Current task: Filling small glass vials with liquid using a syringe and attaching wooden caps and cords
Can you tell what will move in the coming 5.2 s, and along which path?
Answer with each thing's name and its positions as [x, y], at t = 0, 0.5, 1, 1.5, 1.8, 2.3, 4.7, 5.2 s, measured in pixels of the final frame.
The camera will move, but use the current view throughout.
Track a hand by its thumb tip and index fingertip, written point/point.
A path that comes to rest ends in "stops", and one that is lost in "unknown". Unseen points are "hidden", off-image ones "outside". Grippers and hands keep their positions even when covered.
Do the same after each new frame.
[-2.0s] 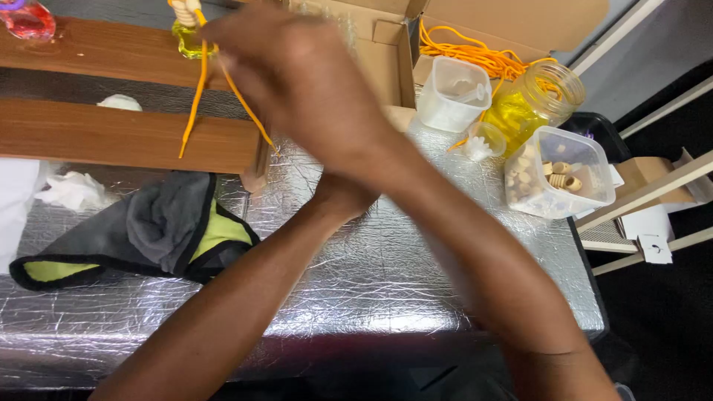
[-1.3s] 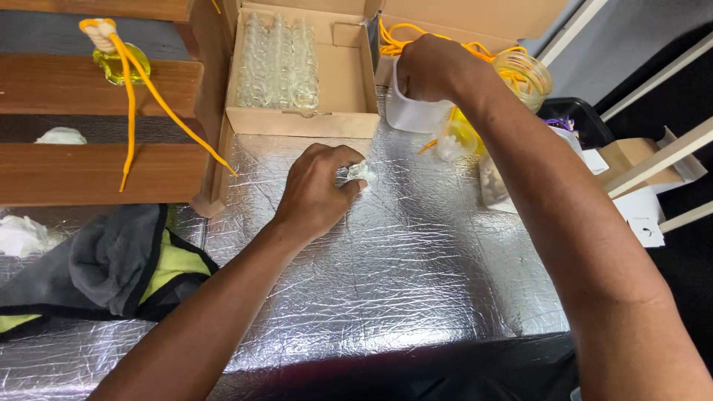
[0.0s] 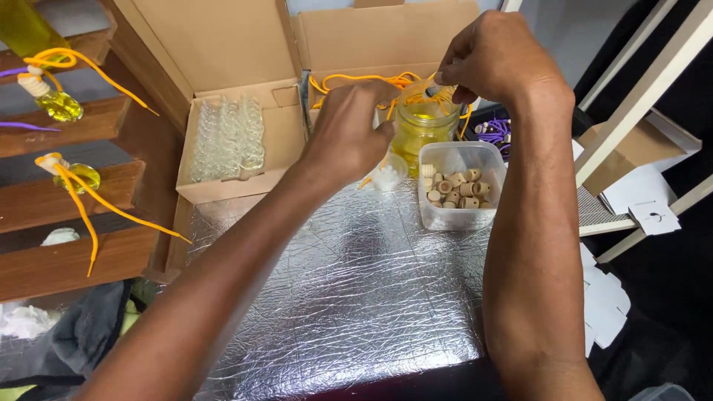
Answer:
left hand: [389, 124]/[405, 90] [436, 95]/[434, 95] [438, 98]/[431, 89] [419, 100]/[426, 95] [429, 102]/[421, 96] [427, 107]/[426, 94] [422, 93]/[422, 84] [417, 103]/[425, 106]
right hand: [448, 79]/[444, 85] [428, 82]/[439, 87] [442, 79]/[456, 85] [448, 98]/[446, 98] stops

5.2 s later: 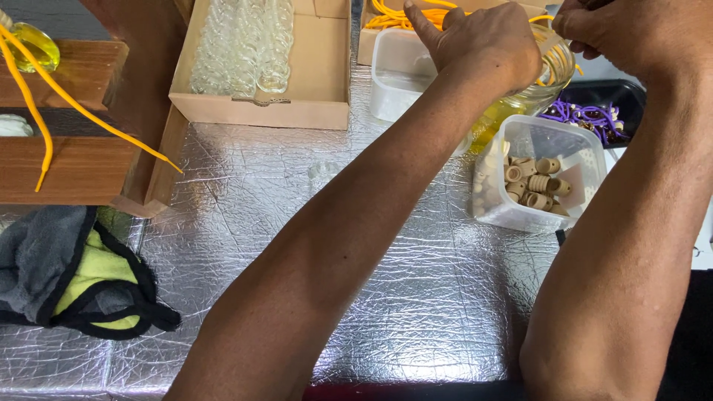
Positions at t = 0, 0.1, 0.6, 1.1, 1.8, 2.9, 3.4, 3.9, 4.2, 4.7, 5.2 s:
clear plastic syringe: [544, 42] [546, 46] [559, 48] [571, 26] outside outside [388, 128] [370, 138] [368, 140] [355, 148] [340, 154]
small uncapped glass vial: [322, 175] [322, 175] [322, 175] [322, 175] [322, 175] [322, 175] [348, 186] stops
left hand: [514, 54]/[518, 61] [512, 54]/[517, 63] [548, 24]/[511, 60] [553, 70]/[547, 42] [559, 8]/[556, 26] [331, 209]/[321, 153] [360, 203]/[355, 177] stops
right hand: [563, 19]/[569, 37] [565, 17]/[573, 37] outside/[629, 12] outside outside outside [380, 124]/[454, 48] [364, 129]/[430, 57] [361, 132]/[424, 59] [351, 140]/[404, 67] [335, 150]/[373, 80]

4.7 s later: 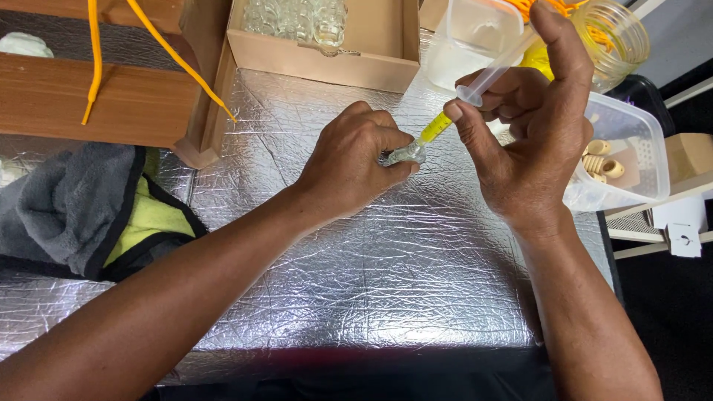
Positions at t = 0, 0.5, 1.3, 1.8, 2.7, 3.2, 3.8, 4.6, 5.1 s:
clear plastic syringe: [457, 106] [448, 110] [444, 111] stops
right hand: [450, 97]/[542, 18] [436, 106]/[518, 27] [437, 104]/[511, 33] [439, 106]/[507, 38] [437, 106]/[495, 41] [438, 104]/[490, 44] [439, 106]/[487, 43] [440, 105]/[483, 51] [441, 103]/[479, 52]

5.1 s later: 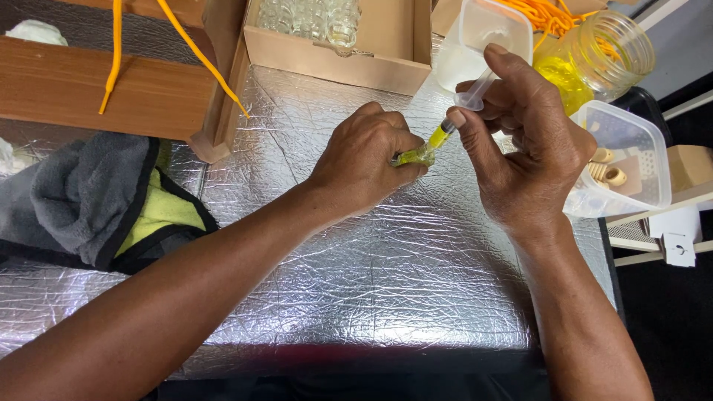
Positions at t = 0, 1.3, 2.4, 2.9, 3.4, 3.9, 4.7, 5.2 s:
right hand: [457, 104]/[498, 55] [457, 105]/[490, 66] [457, 104]/[485, 70] [457, 104]/[482, 73] [458, 102]/[478, 77] [458, 103]/[474, 84] stops

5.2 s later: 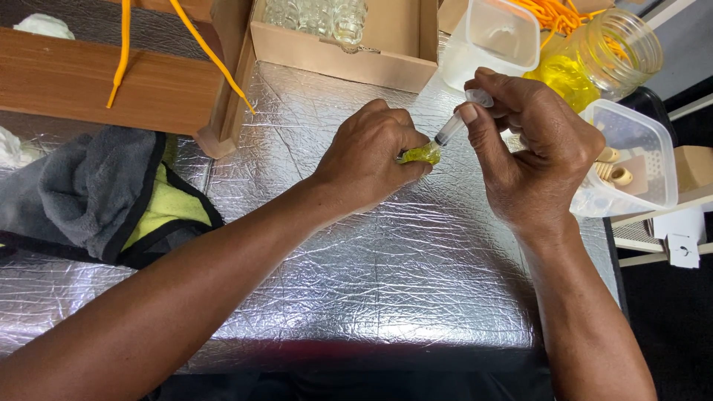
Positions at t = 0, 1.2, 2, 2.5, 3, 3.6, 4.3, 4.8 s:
clear plastic syringe: [459, 117] [465, 117] [484, 111] [488, 112] [511, 102] [525, 99] [687, 24] [664, 27]
left hand: [430, 172]/[430, 146] [429, 172]/[430, 151] [427, 167]/[423, 148] [423, 170]/[421, 144] [426, 172]/[429, 121] [507, 126]/[509, 79] [617, 53]/[602, 43] [622, 53]/[605, 48]
right hand: [468, 100]/[485, 84] [477, 98]/[494, 76] [494, 98]/[510, 69] [501, 94]/[516, 68] [528, 83]/[537, 64] [547, 88]/[575, 68] outside outside

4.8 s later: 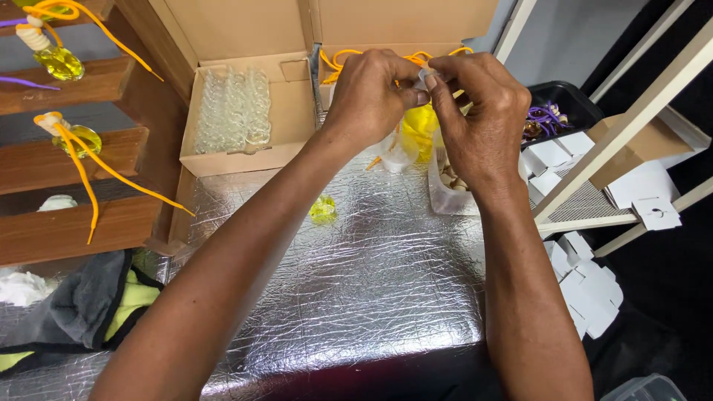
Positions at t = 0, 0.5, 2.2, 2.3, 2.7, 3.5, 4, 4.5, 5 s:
clear plastic syringe: [423, 80] [478, 61] hidden hidden hidden [458, 70] [437, 63] [357, 94] [336, 160]
left hand: [427, 97]/[409, 99] [474, 75]/[469, 69] unknown
right hand: [437, 77]/[432, 67] [503, 61]/[505, 58] unknown

